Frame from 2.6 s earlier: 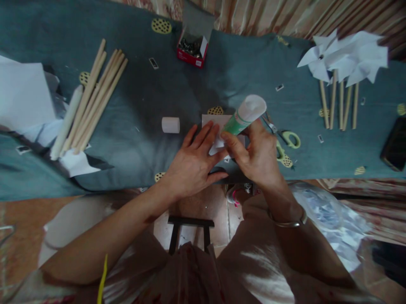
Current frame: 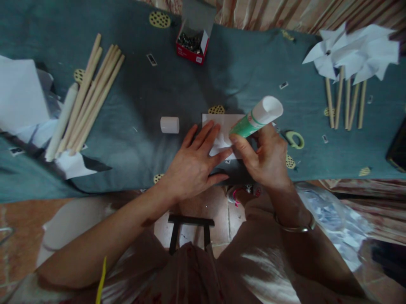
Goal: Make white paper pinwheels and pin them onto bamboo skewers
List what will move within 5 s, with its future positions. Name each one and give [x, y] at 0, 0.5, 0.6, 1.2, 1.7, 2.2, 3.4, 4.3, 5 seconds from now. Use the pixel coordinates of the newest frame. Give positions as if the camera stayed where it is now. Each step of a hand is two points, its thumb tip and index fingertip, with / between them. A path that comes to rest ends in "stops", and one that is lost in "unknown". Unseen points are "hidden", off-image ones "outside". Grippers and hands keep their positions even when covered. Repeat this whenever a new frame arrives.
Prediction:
green and white glue stick: [256, 118] [250, 112] [245, 114] [300, 109] [273, 120] [244, 131] [220, 137] [175, 113] [175, 113]
white glue stick cap: [169, 125] [169, 125] [169, 125] [169, 125] [173, 126] [199, 145] [191, 150] [150, 128] [150, 128]
white pinwheel paper: [224, 135] [223, 135] [222, 135] [238, 142] [232, 156] [232, 156] [232, 156] [232, 140] [240, 160]
left hand: [225, 177]/[234, 149] [225, 176]/[231, 151] [225, 176]/[229, 151] [225, 173]/[230, 145] [178, 137]/[178, 121] [204, 156]/[203, 137] [204, 156]/[201, 140] [227, 168]/[227, 157] [227, 179]/[224, 176]
right hand: [233, 137]/[240, 133] [229, 130]/[237, 130] [226, 131]/[234, 130] [299, 103]/[288, 113] [272, 120]/[268, 123] [250, 141]/[244, 138] [213, 148]/[213, 145] [255, 160]/[241, 147] [243, 179]/[240, 167]

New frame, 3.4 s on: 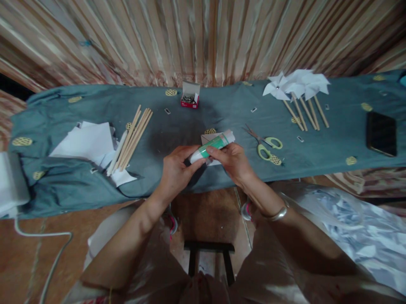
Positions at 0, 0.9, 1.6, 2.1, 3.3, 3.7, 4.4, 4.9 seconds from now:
green and white glue stick: [214, 146] [184, 137] stops
white glue stick cap: [196, 157] [169, 147] stops
white pinwheel paper: [214, 151] [222, 146] [229, 158] [229, 159] [233, 159] stops
left hand: [205, 159]/[202, 150] [224, 169]/[223, 161] [225, 175]/[223, 175] [223, 178]/[228, 173] stops
right hand: [206, 148]/[209, 150] [244, 160]/[232, 152] [238, 176]/[234, 166] [232, 176]/[231, 175] [231, 171]/[233, 171] [232, 171]/[231, 167] [234, 175]/[223, 167] [245, 166]/[234, 154]

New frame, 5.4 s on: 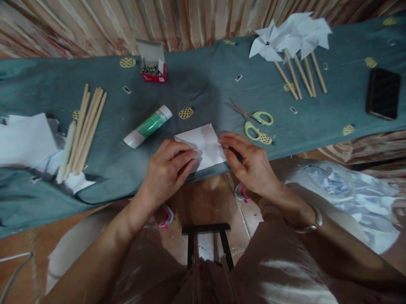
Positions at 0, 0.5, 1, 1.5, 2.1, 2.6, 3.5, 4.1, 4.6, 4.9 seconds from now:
left hand: [197, 163]/[200, 157] [204, 172]/[206, 168] [202, 176]/[203, 174] [203, 175]/[209, 167] [204, 175]/[208, 169] [204, 176]/[208, 169] [203, 176]/[208, 170] [202, 175]/[207, 170] [186, 161]/[193, 157] [201, 171]/[202, 160]
right hand: [227, 152]/[216, 145] [223, 169]/[212, 154] [216, 167]/[215, 168] [211, 159]/[209, 161] [210, 157]/[208, 160] [210, 157]/[208, 160] [209, 164]/[200, 163] [212, 164]/[200, 160] [224, 148]/[211, 140] [224, 151]/[212, 144]

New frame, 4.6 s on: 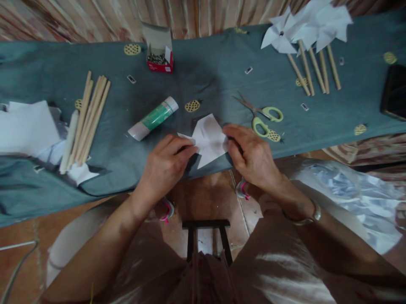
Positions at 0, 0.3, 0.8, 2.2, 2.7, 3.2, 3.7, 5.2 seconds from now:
left hand: [192, 156]/[199, 151] [207, 166]/[208, 155] [206, 163]/[209, 160] [209, 172]/[215, 167] stops
right hand: [231, 143]/[218, 134] [231, 146]/[219, 138] [231, 148]/[227, 150] [217, 152]/[215, 155] [217, 151]/[215, 154] [218, 151]/[214, 153] [216, 152]/[213, 151] [217, 158]/[203, 152]

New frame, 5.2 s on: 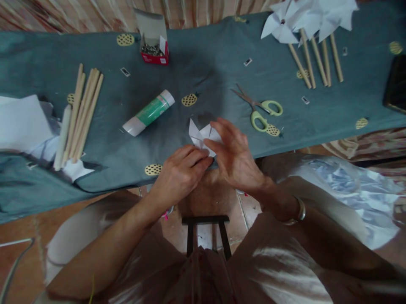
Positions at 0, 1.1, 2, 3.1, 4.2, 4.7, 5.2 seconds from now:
left hand: [207, 166]/[212, 163] [206, 165]/[206, 155] [201, 164]/[203, 159] [207, 169]/[214, 161] stops
right hand: [215, 153]/[200, 148] [228, 139]/[222, 125] [226, 160]/[219, 149] [218, 150]/[213, 154] [216, 150]/[211, 150] [219, 155]/[207, 154] [218, 155]/[204, 152]

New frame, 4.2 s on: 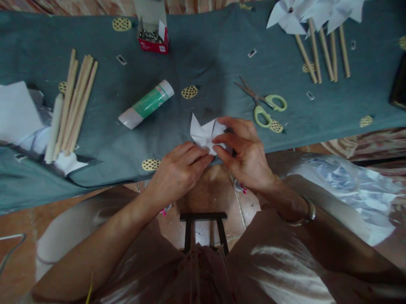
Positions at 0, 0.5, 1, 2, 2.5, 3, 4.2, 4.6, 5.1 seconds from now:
white pinwheel paper: [208, 138] [208, 137] [208, 136] [205, 120] [192, 102] [186, 106] [192, 114] [196, 110] [195, 112]
left hand: [208, 165]/[213, 160] [207, 165]/[212, 161] [206, 164]/[212, 159] [199, 141]/[178, 102] [172, 96]/[174, 93] [196, 104]/[191, 106] [198, 116]/[193, 116] [201, 116]/[198, 118] [201, 119]/[197, 117]
right hand: [217, 145]/[211, 146] [219, 150]/[207, 149] [219, 151]/[204, 147] [220, 121]/[233, 89] [211, 97]/[224, 70] [204, 103]/[210, 72] [188, 111]/[199, 95] [193, 106]/[203, 91] [190, 111]/[200, 93]

